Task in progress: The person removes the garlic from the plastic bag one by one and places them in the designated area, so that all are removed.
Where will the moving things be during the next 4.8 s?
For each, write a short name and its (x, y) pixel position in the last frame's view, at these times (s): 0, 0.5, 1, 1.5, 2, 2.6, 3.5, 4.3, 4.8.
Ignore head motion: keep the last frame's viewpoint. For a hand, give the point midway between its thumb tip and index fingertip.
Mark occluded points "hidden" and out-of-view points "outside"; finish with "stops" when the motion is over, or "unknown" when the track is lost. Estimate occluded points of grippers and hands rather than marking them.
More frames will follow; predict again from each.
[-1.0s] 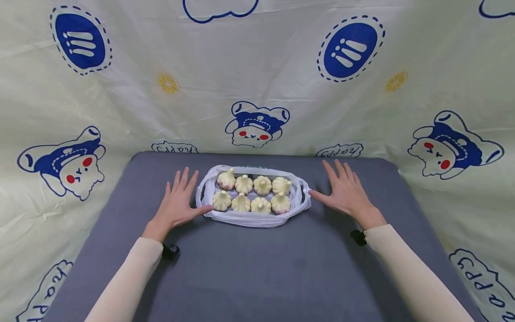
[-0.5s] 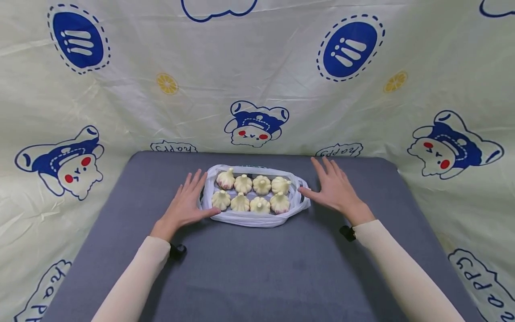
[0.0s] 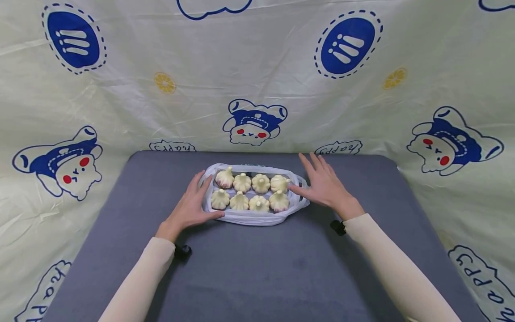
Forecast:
right hand: (303, 170) (285, 169) (268, 168) (255, 162) (245, 164) (240, 172) (236, 174) (232, 178) (233, 177)

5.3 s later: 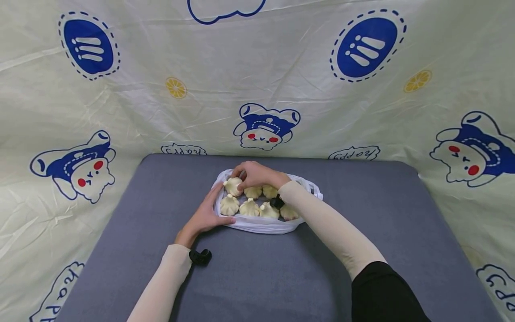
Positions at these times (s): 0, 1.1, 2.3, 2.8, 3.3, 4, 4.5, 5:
white garlic bulb with purple streaks: (233, 186) (243, 176) (281, 174) (297, 172) (315, 177) (326, 184) (329, 189) (327, 189)
right hand: (244, 184) (257, 174) (294, 171) (311, 171) (330, 175) (339, 184) (342, 188) (340, 189)

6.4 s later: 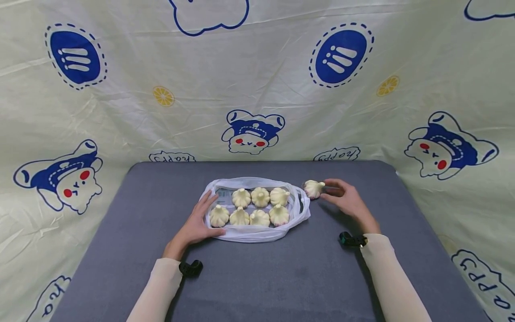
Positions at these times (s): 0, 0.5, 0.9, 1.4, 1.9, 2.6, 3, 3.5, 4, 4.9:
right hand: (330, 188) (330, 184) (317, 179) (297, 177) (267, 181) (241, 196) (233, 200) (226, 205) (225, 207) (229, 212)

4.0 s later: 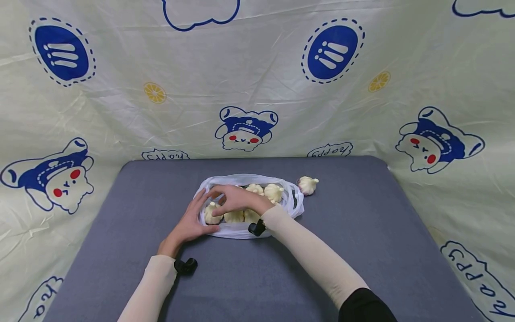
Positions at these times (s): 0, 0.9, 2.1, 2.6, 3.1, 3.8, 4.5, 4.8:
white garlic bulb: (213, 214) (213, 214) (216, 201) (229, 194) (251, 188) (287, 176) (314, 172) (321, 174)
right hand: (219, 204) (223, 209) (228, 196) (241, 190) (262, 184) (299, 174) (327, 170) (334, 172)

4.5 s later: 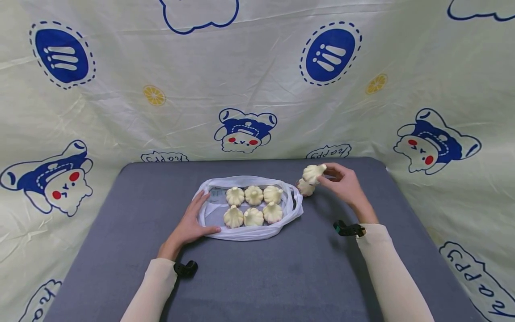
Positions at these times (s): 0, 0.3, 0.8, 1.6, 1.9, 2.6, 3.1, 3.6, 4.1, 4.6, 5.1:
white garlic bulb: (313, 174) (320, 176) (329, 177) (329, 186) stops
right hand: (326, 171) (333, 174) (342, 174) (343, 183) (338, 185) (338, 186) (337, 187) (341, 188) (339, 191) (323, 189) (303, 184)

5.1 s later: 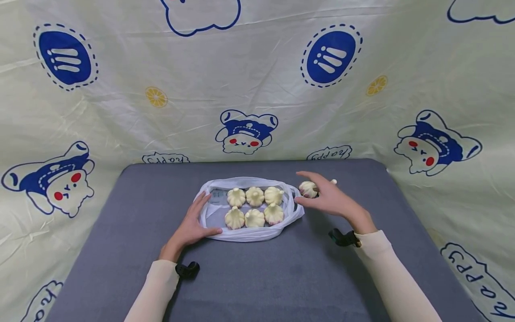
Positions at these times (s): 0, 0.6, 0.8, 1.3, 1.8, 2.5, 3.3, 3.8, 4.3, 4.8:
right hand: (304, 185) (272, 179) (263, 179) (250, 184) (245, 188) (242, 189) (243, 192) (241, 194) (243, 193) (244, 187)

